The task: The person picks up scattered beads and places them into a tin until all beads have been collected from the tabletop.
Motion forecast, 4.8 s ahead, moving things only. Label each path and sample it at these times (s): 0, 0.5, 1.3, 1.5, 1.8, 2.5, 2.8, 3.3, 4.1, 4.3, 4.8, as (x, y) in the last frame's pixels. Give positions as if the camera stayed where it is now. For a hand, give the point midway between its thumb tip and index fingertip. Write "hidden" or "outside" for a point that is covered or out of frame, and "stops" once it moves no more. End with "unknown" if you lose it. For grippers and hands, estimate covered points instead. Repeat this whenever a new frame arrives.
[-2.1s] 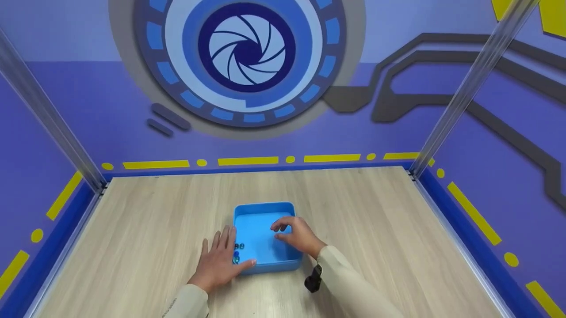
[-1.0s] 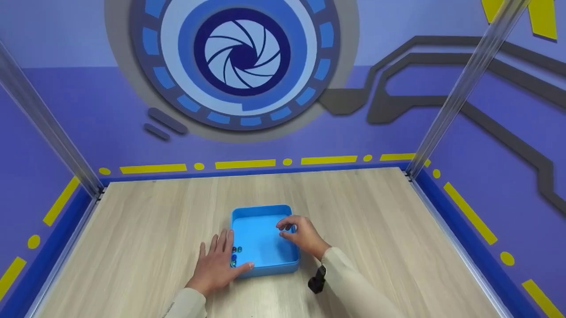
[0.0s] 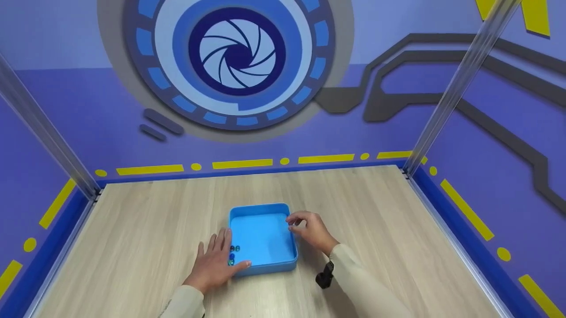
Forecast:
right hand: (291, 227) (298, 227) (303, 229) (304, 229) (305, 230) (307, 231) (308, 231) (307, 233) (307, 237) stops

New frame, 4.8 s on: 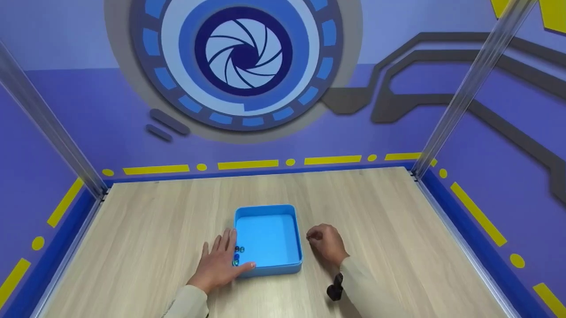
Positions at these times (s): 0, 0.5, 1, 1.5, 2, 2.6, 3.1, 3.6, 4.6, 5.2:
small dark glass bead: (309, 238) (308, 238) (309, 237) (307, 238) (306, 234) (305, 230) (305, 228) (305, 227) (298, 225) (291, 226)
right hand: (312, 241) (312, 241) (313, 240) (312, 240) (310, 237) (309, 233) (309, 231) (309, 230) (301, 228) (293, 229)

